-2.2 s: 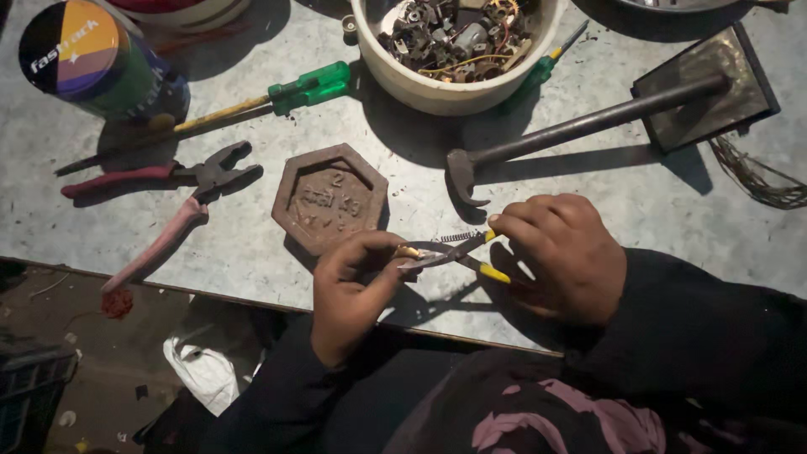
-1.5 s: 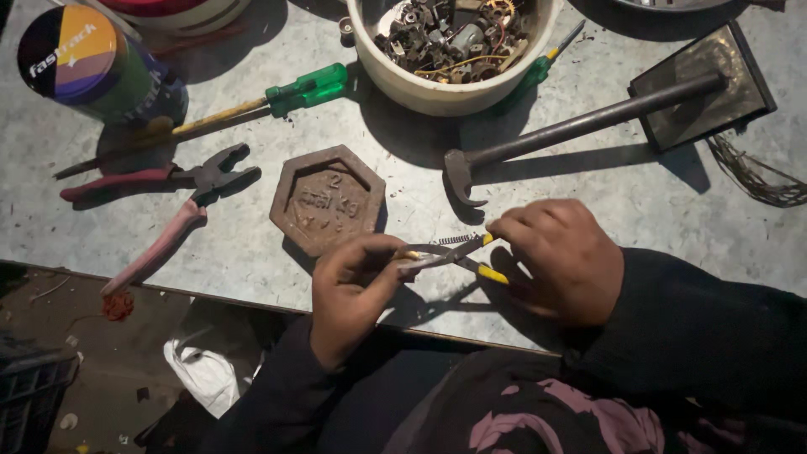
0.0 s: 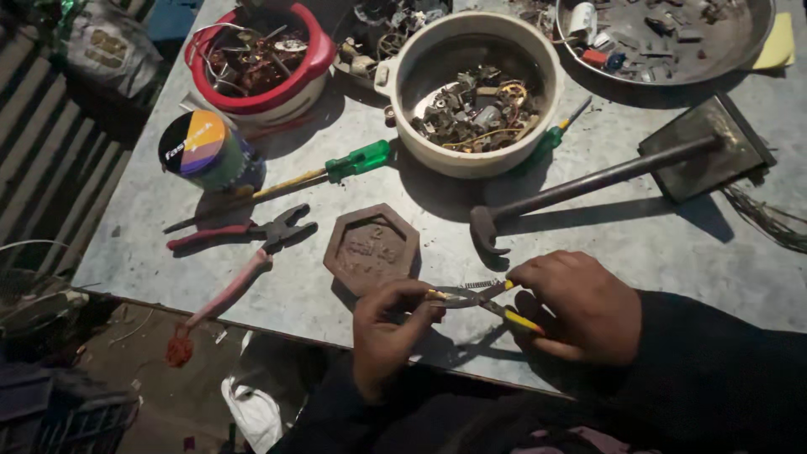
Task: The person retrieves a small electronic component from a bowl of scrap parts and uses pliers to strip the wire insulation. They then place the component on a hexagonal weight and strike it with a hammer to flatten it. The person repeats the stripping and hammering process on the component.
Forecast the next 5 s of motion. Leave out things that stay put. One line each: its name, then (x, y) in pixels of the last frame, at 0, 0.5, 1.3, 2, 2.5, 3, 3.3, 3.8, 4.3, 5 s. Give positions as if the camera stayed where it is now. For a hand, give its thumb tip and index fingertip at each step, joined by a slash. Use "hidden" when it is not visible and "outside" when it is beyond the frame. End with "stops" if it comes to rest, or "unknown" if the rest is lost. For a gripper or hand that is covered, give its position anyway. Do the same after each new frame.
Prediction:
yellow-handled spring pliers: (482, 299) (495, 314) (494, 313) (488, 307) (488, 315) (491, 282) (514, 289) (541, 333) stops
small brass-colored electronic component: (436, 296) (451, 319) (447, 318) (441, 311) (443, 317) (396, 307) (411, 309) hidden hidden hidden
metal claw hammer: (583, 184) (583, 184) (583, 184) (583, 184) (583, 184) (583, 184) (583, 184) (590, 190) (598, 189) (571, 232)
flat dark metal box with wires: (705, 148) (705, 148) (705, 148) (705, 148) (705, 148) (705, 148) (705, 148) (684, 151) (676, 150) (720, 123)
left hand: (433, 305)/(432, 290) (445, 326)/(440, 314) (441, 328)/(442, 312) (443, 320)/(446, 306) (439, 323)/(441, 308) (402, 311)/(402, 301) (413, 314)/(414, 302) (597, 252)/(589, 227) (618, 220)/(614, 204) (558, 263)/(588, 251)
right hand: (540, 339)/(518, 274) (542, 340)/(522, 285) (540, 334)/(519, 282) (532, 333)/(514, 280) (539, 355)/(511, 281) (531, 331)/(521, 259) (536, 285)/(552, 223) (678, 164)/(681, 118) (669, 165)/(673, 103) (686, 128)/(703, 83)

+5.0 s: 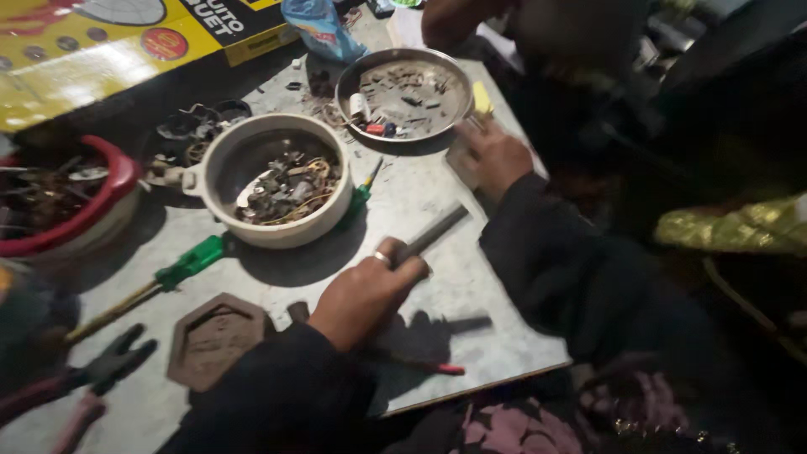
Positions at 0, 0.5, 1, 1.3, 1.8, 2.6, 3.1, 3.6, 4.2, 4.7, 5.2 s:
yellow-handled spring pliers: (397, 361) (397, 361) (397, 361) (384, 321) (386, 296) (379, 313) (370, 325) (365, 330) (379, 333) (388, 300) (382, 318)
small brass-colored electronic component: hidden hidden (339, 253) (249, 296) (374, 356) (337, 337) (368, 342) (374, 357) (390, 358) (367, 360) (353, 351)
metal claw hammer: (393, 260) (389, 254) (344, 249) stops
flat dark metal box with wires: (470, 154) (479, 128) (465, 146) stops
left hand: (401, 289)/(418, 271) (403, 266)/(421, 254) (338, 264)/(336, 250) (244, 305)/(261, 298) (373, 364)/(375, 355) (336, 347)/(341, 334) (370, 360)/(360, 337) (380, 360)/(375, 347) (377, 359)/(389, 348) (349, 350)/(368, 343) (356, 360)/(352, 342)
right hand: (457, 162)/(453, 131) (449, 145)/(470, 92) (426, 329)/(380, 263) (439, 337)/(395, 285) (426, 330)/(402, 295) (436, 339)/(384, 285) (424, 349)/(377, 290) (416, 344)/(375, 294) (436, 357)/(391, 317) (441, 325)/(393, 271) (431, 327)/(390, 278)

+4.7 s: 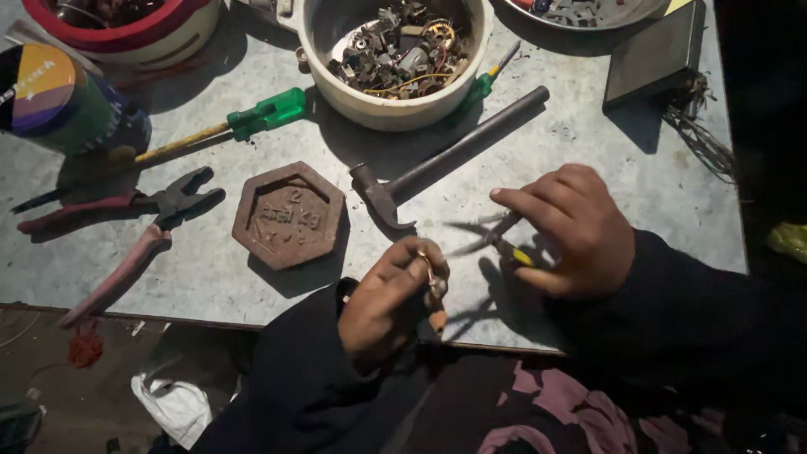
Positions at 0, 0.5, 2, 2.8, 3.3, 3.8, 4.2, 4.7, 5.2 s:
yellow-handled spring pliers: (494, 236) (484, 256) (468, 267) (471, 264) (470, 265) (470, 266) (469, 269) (469, 272) (467, 276)
small brass-colored electronic component: (432, 280) (419, 266) (416, 275) (411, 267) (411, 265) (418, 274) (414, 275) (414, 281) (417, 281)
left hand: (417, 265)/(436, 263) (420, 276)/(419, 256) (416, 286)/(403, 239) (412, 278)/(403, 234) (412, 277)/(406, 234) (418, 288)/(424, 266) (418, 287)/(423, 274) (418, 299)/(419, 276) (421, 301)/(418, 276)
right hand: (521, 271)/(494, 198) (510, 269)/(489, 205) (504, 290)/(477, 225) (502, 278)/(484, 220) (509, 281)/(488, 230) (500, 278)/(487, 228) (501, 285)/(484, 229) (501, 296)/(481, 238) (504, 309)/(481, 243)

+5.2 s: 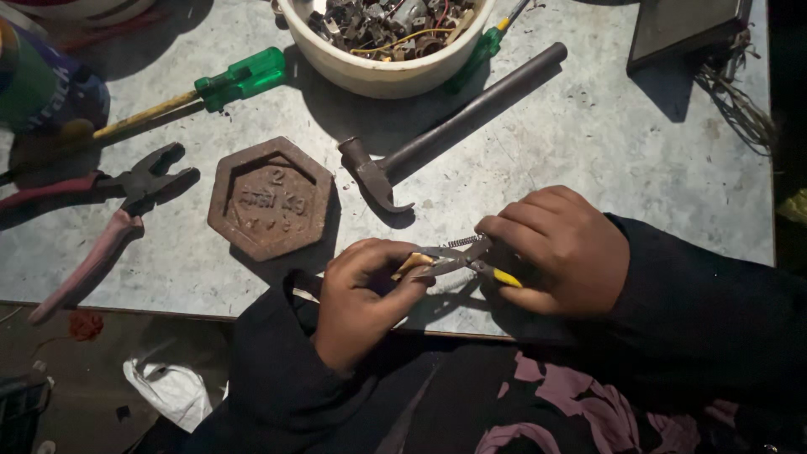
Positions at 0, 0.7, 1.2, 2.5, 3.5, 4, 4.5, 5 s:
small brass-colored electronic component: (415, 262) (416, 265) (420, 259) (375, 253) (378, 263) (381, 265) (378, 261) (375, 250)
left hand: (420, 283)/(417, 257) (425, 283)/(419, 256) (419, 273)/(417, 255) (381, 265)/(381, 251) (388, 276)/(385, 258) (390, 277)/(388, 262) (390, 274)/(390, 255) (391, 264)/(394, 247)
right hand: (508, 290)/(485, 222) (507, 286)/(489, 223) (510, 292)/(486, 220) (517, 257)/(505, 220) (517, 274)/(502, 226) (521, 267)/(505, 225) (520, 257)/(506, 226) (504, 275)/(496, 233)

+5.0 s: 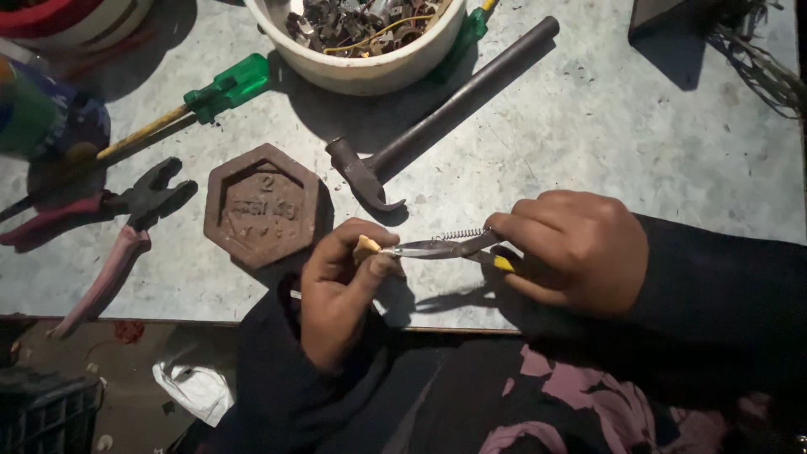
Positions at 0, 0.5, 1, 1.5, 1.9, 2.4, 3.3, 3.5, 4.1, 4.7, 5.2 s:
yellow-handled spring pliers: (467, 248) (483, 242) (472, 243) (467, 248) (470, 248) (485, 229) (481, 238) (481, 238) (481, 238) (481, 241) (482, 246)
small brass-colored electronic component: (373, 247) (384, 254) (377, 247) (373, 245) (377, 243) (393, 229) (399, 241) (396, 238) (405, 247) (409, 249) (416, 257)
left hand: (390, 261)/(392, 243) (406, 262)/(404, 256) (397, 255)/(397, 247) (393, 253)/(395, 243) (393, 249)/(397, 237) (397, 242)/(404, 219) (407, 251)/(401, 227) (405, 249)/(404, 223) (403, 253)/(396, 235) (403, 250)/(412, 228) (408, 250)/(420, 237)
right hand: (508, 265)/(496, 222) (541, 230)/(518, 199) (510, 265)/(499, 225) (508, 276)/(485, 242) (506, 285)/(475, 259) (521, 247)/(502, 201) (519, 254)/(497, 205) (526, 252)/(500, 203) (531, 254)/(501, 202) (513, 253)/(498, 204) (512, 258)/(497, 207)

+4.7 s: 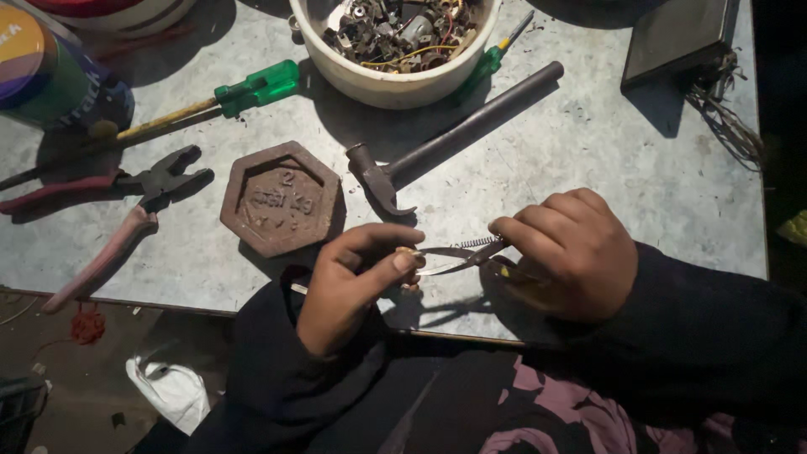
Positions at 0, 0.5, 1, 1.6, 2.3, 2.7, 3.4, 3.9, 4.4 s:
yellow-handled spring pliers: (479, 257) (480, 262) (482, 263) (491, 230) (475, 257) (469, 262) stops
small brass-colored electronic component: (410, 260) (416, 267) (413, 260) (399, 235) (417, 261) (410, 263) stops
left hand: (405, 259)/(414, 240) (411, 260)/(421, 249) (415, 269)/(417, 241) (390, 243)/(390, 215) (408, 265)/(400, 248) (416, 272)/(406, 246) (419, 284)/(406, 247) stops
right hand: (508, 273)/(498, 224) (506, 277)/(498, 226) (510, 276)/(499, 229) (516, 269)/(511, 208) (504, 290)/(494, 225) (497, 290)/(488, 229) (501, 293)/(488, 236) stops

